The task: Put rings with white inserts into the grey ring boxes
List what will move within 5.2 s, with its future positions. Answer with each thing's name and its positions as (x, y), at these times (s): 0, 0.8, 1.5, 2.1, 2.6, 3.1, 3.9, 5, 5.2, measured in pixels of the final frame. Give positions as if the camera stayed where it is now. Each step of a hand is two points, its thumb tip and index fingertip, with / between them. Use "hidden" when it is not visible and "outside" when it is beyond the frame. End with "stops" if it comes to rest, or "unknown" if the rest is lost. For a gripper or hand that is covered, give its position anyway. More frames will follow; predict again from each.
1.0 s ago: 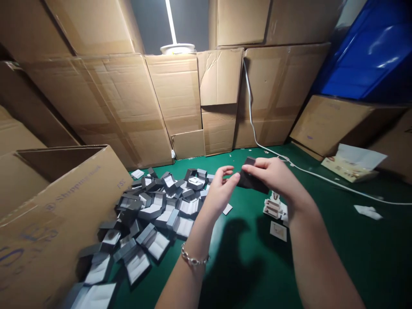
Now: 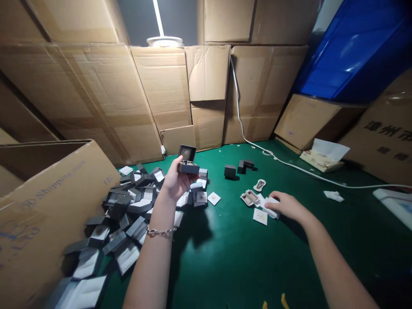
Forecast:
grey ring box: (188, 161) (193, 161) (203, 163) (209, 167) (203, 165) (208, 170) (209, 170) (209, 169) (203, 170)
white slotted ring insert: (271, 209) (252, 176) (242, 165) stops
white folded box liner: hidden hidden hidden (251, 186) (233, 170) (209, 168) (209, 174) (205, 171) (204, 171)
flat white oblong tool: (259, 185) (258, 184) (255, 182) (257, 177) stops
left hand: (180, 159)/(193, 159) (185, 159)/(199, 159) (194, 159)/(206, 158) (203, 164)/(213, 164) (190, 159)/(208, 160) (192, 161)/(211, 162) (209, 164)/(213, 161) (215, 173)/(209, 164) (209, 173)/(204, 163)
right hand: (266, 205)/(268, 202) (256, 179)/(258, 176) (258, 179)/(259, 172) (246, 190)/(247, 192) (238, 168)/(240, 170) (211, 162)/(211, 164) (211, 165)/(214, 151) (210, 168)/(207, 161) (216, 166)/(214, 165)

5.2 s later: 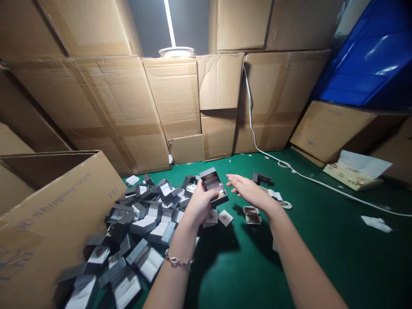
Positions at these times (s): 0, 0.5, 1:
white square lid pad: (225, 218) (228, 211) (234, 178)
left hand: (221, 191)/(215, 178) (211, 184)/(209, 174) (216, 183)/(216, 175)
right hand: (228, 181)/(225, 179) (232, 215)/(229, 214) (234, 188)/(228, 177)

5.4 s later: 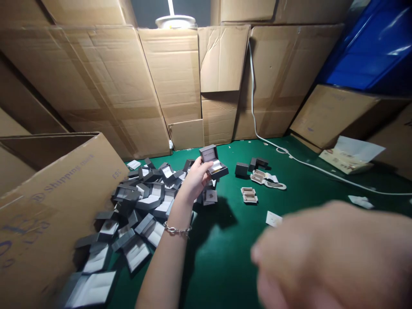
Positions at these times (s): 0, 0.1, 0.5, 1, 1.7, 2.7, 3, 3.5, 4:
grey ring box: (214, 162) (211, 160) (211, 161) (214, 162) (207, 155) (207, 157) (205, 157) (202, 156) (212, 159)
white slotted ring insert: (249, 196) (249, 196) (246, 195) (237, 159) (218, 156) (216, 160) (212, 159) (209, 158) (217, 163)
left hand: (211, 163)/(213, 157) (210, 162)/(211, 156) (208, 162)/(209, 159) (205, 156)/(213, 157) (203, 155)/(204, 149) (206, 156)/(204, 151) (203, 156)/(201, 151) (210, 162)/(199, 151) (214, 168)/(209, 153)

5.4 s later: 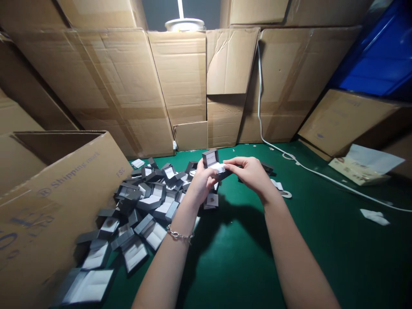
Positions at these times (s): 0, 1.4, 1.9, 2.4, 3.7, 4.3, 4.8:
grey ring box: (216, 164) (215, 164) (215, 164) (216, 164) (215, 162) (230, 170) (232, 187)
white slotted ring insert: (219, 168) (218, 168) (218, 169) (218, 169) (216, 165) (230, 180) (230, 190)
left hand: (217, 173)/(213, 156) (217, 175)/(216, 157) (218, 175)/(215, 158) (226, 173)/(216, 158) (214, 169)/(212, 156) (229, 179)/(212, 156) (230, 193)/(230, 176)
right hand: (225, 166)/(222, 164) (225, 166)/(224, 165) (226, 167)/(225, 167) (226, 170)/(227, 171) (218, 177)/(214, 172) (227, 163)/(224, 158) (232, 187)/(230, 183)

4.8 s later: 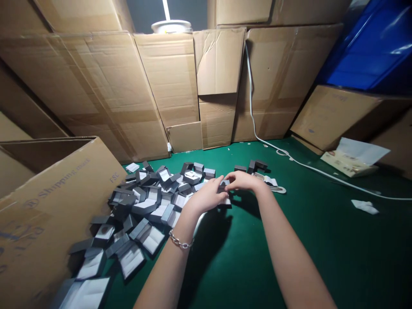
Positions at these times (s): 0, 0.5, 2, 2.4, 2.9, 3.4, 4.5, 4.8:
grey ring box: (240, 170) (239, 171) (206, 164) (213, 164) (213, 165) (213, 166) stops
white slotted ring insert: (223, 190) (223, 199) stops
white folded box liner: (270, 181) (270, 181) (265, 164) (216, 162) (213, 163) (214, 168) (214, 172) (213, 172)
left hand: (224, 192)/(224, 176) (224, 183)/(227, 172) (194, 159)/(202, 158) (200, 158)/(204, 150) (216, 171)/(205, 153) (218, 170)/(211, 157) (205, 164)/(212, 162) (196, 161)/(210, 160)
right hand: (227, 186)/(225, 182) (236, 173)/(237, 170) (267, 163)/(261, 161) (215, 161)/(219, 160) (213, 164)/(211, 164) (208, 164)/(215, 158) (251, 186)/(258, 168) (253, 184)/(253, 176)

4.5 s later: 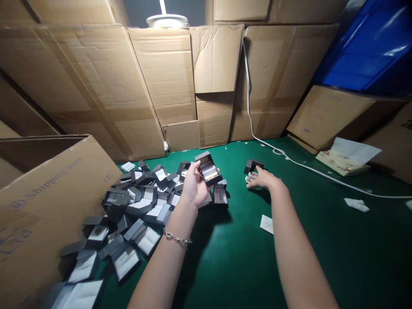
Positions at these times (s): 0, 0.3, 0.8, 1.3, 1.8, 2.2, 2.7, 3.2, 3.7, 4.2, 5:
grey ring box: (209, 168) (207, 168) (200, 164) (194, 161) (191, 161) (190, 160) (191, 160) (188, 160) (203, 162) (204, 164) (206, 158)
white slotted ring insert: (251, 179) (251, 179) (235, 155) (206, 158) (196, 161) (197, 165) (197, 167) (193, 165) (200, 166) (202, 168) (205, 162)
white folded box liner: (210, 172) (209, 172) (200, 166) hidden hidden hidden hidden hidden hidden hidden hidden
left hand: (201, 163)/(208, 161) (193, 161)/(206, 159) (188, 161)/(193, 156) (188, 159)/(189, 153) (184, 161)/(191, 155) (182, 160)/(184, 155) (185, 162)/(183, 155) unknown
right hand: (248, 185)/(254, 167) (249, 184)/(250, 175) (234, 154)/(230, 144) (203, 160)/(206, 151) (196, 168)/(202, 151) (198, 169)/(200, 158) (198, 172)/(200, 162) (198, 168)/(195, 157) (208, 165)/(208, 162) (212, 169)/(208, 169) (209, 173)/(205, 163)

